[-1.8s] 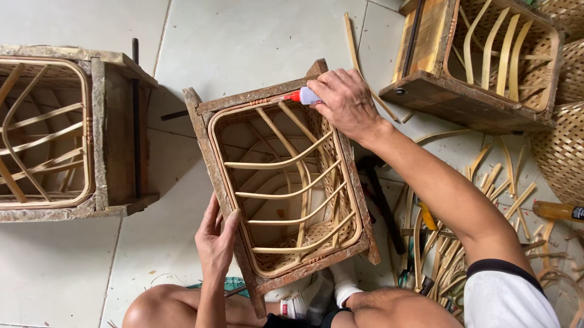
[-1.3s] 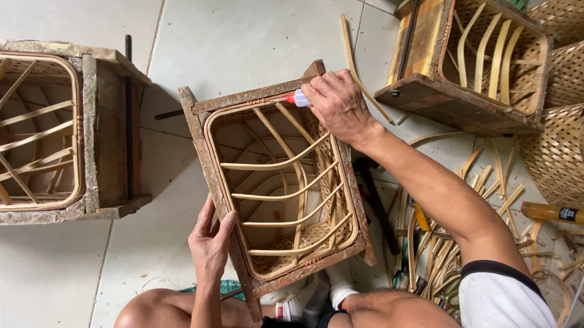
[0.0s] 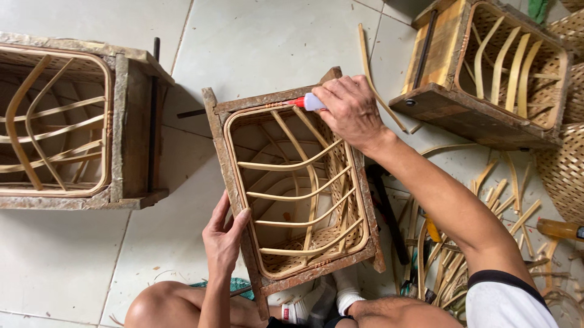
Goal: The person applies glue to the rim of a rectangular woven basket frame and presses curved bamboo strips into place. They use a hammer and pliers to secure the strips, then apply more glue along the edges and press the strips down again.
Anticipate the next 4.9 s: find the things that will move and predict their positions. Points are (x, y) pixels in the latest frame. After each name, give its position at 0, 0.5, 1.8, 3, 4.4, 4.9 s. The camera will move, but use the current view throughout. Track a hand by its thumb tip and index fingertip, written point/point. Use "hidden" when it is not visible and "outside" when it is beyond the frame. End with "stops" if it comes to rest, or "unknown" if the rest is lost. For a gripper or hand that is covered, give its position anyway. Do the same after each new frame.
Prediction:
small glue bottle with red nozzle: (311, 102) (328, 103) (360, 181) (373, 241) (380, 261) (374, 267)
brown wooden mold with woven basket: (295, 190) (290, 190) (279, 187) (276, 183) stops
left hand: (245, 212)/(228, 189) (241, 216)/(225, 194) (236, 219)/(219, 197) (237, 215)/(221, 192) (262, 282)/(238, 258) (262, 282)/(239, 258)
right hand: (318, 107)/(315, 91) (323, 118)/(329, 99) (364, 181)/(357, 187) (376, 240)/(372, 248) (388, 272)/(387, 251) (381, 277)/(380, 257)

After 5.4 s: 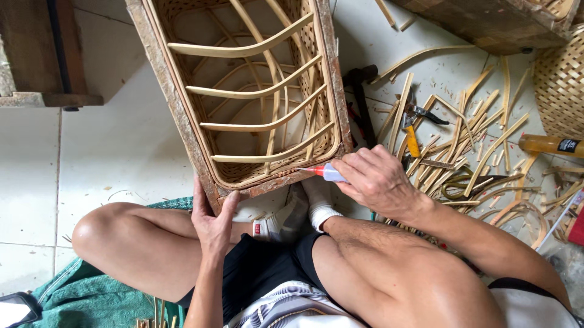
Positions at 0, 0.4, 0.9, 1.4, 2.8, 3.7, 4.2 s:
small glue bottle with red nozzle: (332, 172) (321, 172) (303, 176) (289, 178) (216, 132) (192, 82) (173, 39)
brown wooden mold with woven basket: (245, 77) (246, 77) (256, 74) (258, 67) (260, 47) (264, 62) (266, 65)
left hand: (234, 194)/(201, 169) (238, 192)/(202, 167) (241, 188)/(202, 164) (243, 187)/(202, 161) (231, 179)/(208, 160) (232, 180)/(211, 162) (232, 180)/(212, 162)
right hand: (341, 184)/(336, 160) (333, 185)/(325, 162) (315, 188)/(308, 167) (301, 190)/(295, 170) (227, 126)/(205, 118) (195, 79)/(179, 75) (175, 31)/(158, 26)

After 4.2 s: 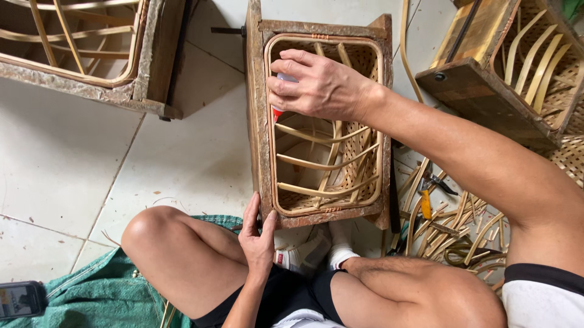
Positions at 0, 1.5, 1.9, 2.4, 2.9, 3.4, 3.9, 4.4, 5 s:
small glue bottle with red nozzle: (280, 100) (277, 28) (284, 14) (425, 208) (384, 224) (399, 226) (418, 215) (438, 162) (420, 135)
brown wooden mold with woven basket: (324, 126) (323, 131) (322, 129) (328, 138) (319, 133) (319, 134) (317, 135) (315, 142) (315, 142)
left hand: (273, 214)/(258, 195) (274, 220)/(258, 199) (272, 218)/(256, 199) (274, 233)/(262, 218) (277, 229)/(252, 208) (276, 230)/(249, 211) (272, 231)/(237, 208) (168, 204)/(157, 191) (168, 200)/(151, 193)
right hand: (283, 95)/(274, 90) (279, 26)/(276, 20) (283, 6)/outside (396, 208)/(409, 188) (369, 226)/(373, 209) (385, 225)/(386, 212) (402, 215)/(407, 200) (416, 163)/(420, 152) (396, 134)/(417, 123)

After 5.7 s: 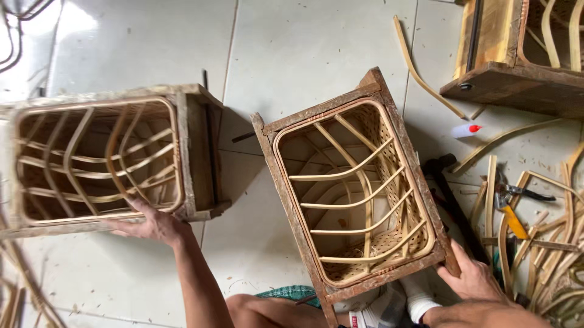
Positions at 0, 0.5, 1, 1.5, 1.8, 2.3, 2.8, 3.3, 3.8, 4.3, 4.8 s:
small glue bottle with red nozzle: (465, 130) (465, 130) (465, 130) (465, 130) (465, 130) (465, 130) (465, 130) (480, 150) (495, 170) (497, 212) (470, 196)
brown wooden mold with woven basket: (353, 191) (354, 205) (291, 201) (217, 197) (173, 195) (140, 186) (181, 189) stops
long weathered wooden mold with woven basket: (105, 162) (102, 47) stops
yellowish wooden mold with woven basket: (529, 46) (529, 46) (529, 46) (529, 46) (529, 46) (529, 46) (529, 46) (529, 46) outside (537, 86) (332, 150)
curved bamboo strip: (415, 76) (415, 76) (415, 76) (415, 76) (415, 76) (415, 85) (366, 190) (421, 249) stops
left hand: (129, 193)/(100, 217) (275, 117)/(257, 88) (200, 183)/(188, 186) unknown
right hand: (437, 269)/(451, 235) (449, 278)/(465, 248) (404, 185)/(394, 162) (298, 166)/(288, 153) (411, 108)/(419, 85) (423, 102)/(422, 90) (370, 209)/(371, 207) (404, 146)/(402, 137) (474, 167)/(486, 156) (482, 206)/(492, 194) (443, 184)/(458, 172)

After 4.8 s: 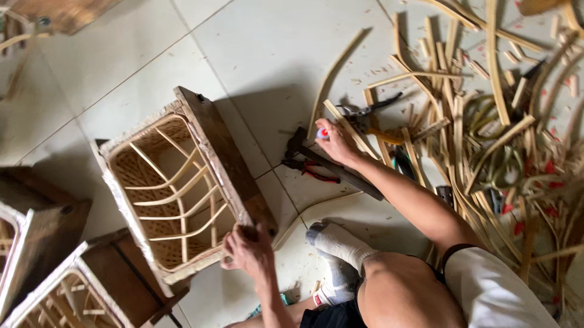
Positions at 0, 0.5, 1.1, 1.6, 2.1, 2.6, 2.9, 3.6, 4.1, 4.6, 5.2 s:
small glue bottle with red nozzle: (323, 134) (313, 119) stops
yellowish wooden mold with woven basket: (178, 191) (175, 185) (175, 185) (175, 185) (189, 176) (215, 196) (216, 195) (222, 190) (225, 180) stops
curved bamboo strip: (306, 210) (306, 210) (318, 199) (222, 270) (222, 270) (222, 270) hidden hidden hidden hidden hidden
dark hammer: (333, 168) (333, 168) (314, 142) (329, 140) (339, 146) (308, 176) (341, 198) (282, 254) (232, 270) (181, 244) (224, 265)
left hand: (260, 224)/(240, 226) (290, 247)/(281, 241) (338, 224)/(339, 220) (305, 237)/(305, 219) (241, 238)/(223, 228) (290, 266)/(271, 252) (285, 274)/(276, 254) (235, 275)/(235, 258) (235, 279)/(241, 255) (250, 256)/(240, 248) (251, 283)/(255, 258)
right hand: (311, 135)/(312, 118) (327, 151)/(334, 128) (327, 151)/(327, 131) (326, 135)/(335, 137) (349, 143)/(342, 139) (321, 175)/(314, 167) (352, 200)/(342, 191) (303, 253)/(279, 241) (255, 265)/(236, 253) (211, 232)/(197, 220) (252, 254)/(229, 244)

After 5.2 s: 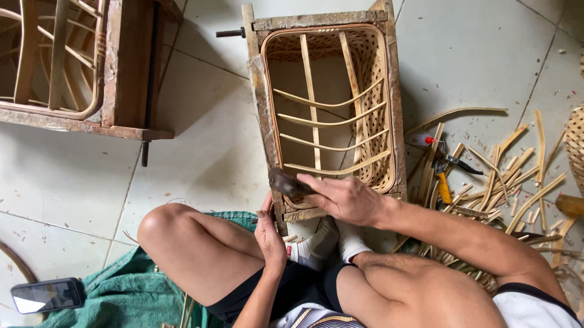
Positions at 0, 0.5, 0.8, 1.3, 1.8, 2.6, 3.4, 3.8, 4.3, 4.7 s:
yellowish wooden mold with woven basket: (327, 114) (323, 121) (325, 124) (318, 131) (308, 129) (312, 124) (309, 122) (301, 120) (308, 120) (312, 117)
dark hammer: (315, 193) (301, 127) (288, 56) (393, 47) (413, 66) (431, 96) (377, 238) (411, 251) (368, 243) (375, 239)
left hand: (261, 211)/(272, 191) (279, 189)/(267, 169) (278, 167)/(264, 147) (276, 187)/(258, 166) (300, 230)/(299, 208) (305, 226)/(304, 205) (265, 212)/(261, 199) (294, 230)/(289, 208) (301, 221)/(298, 207) (304, 221)/(302, 206)
right hand: (311, 197)/(299, 170) (299, 137)/(288, 114) (280, 63)/(271, 42) (370, 39)/(363, 45) (389, 54)/(378, 53) (405, 89)/(394, 85) (358, 242)/(353, 216) (388, 243)/(391, 237) (359, 247)/(366, 233) (379, 186)/(390, 168)

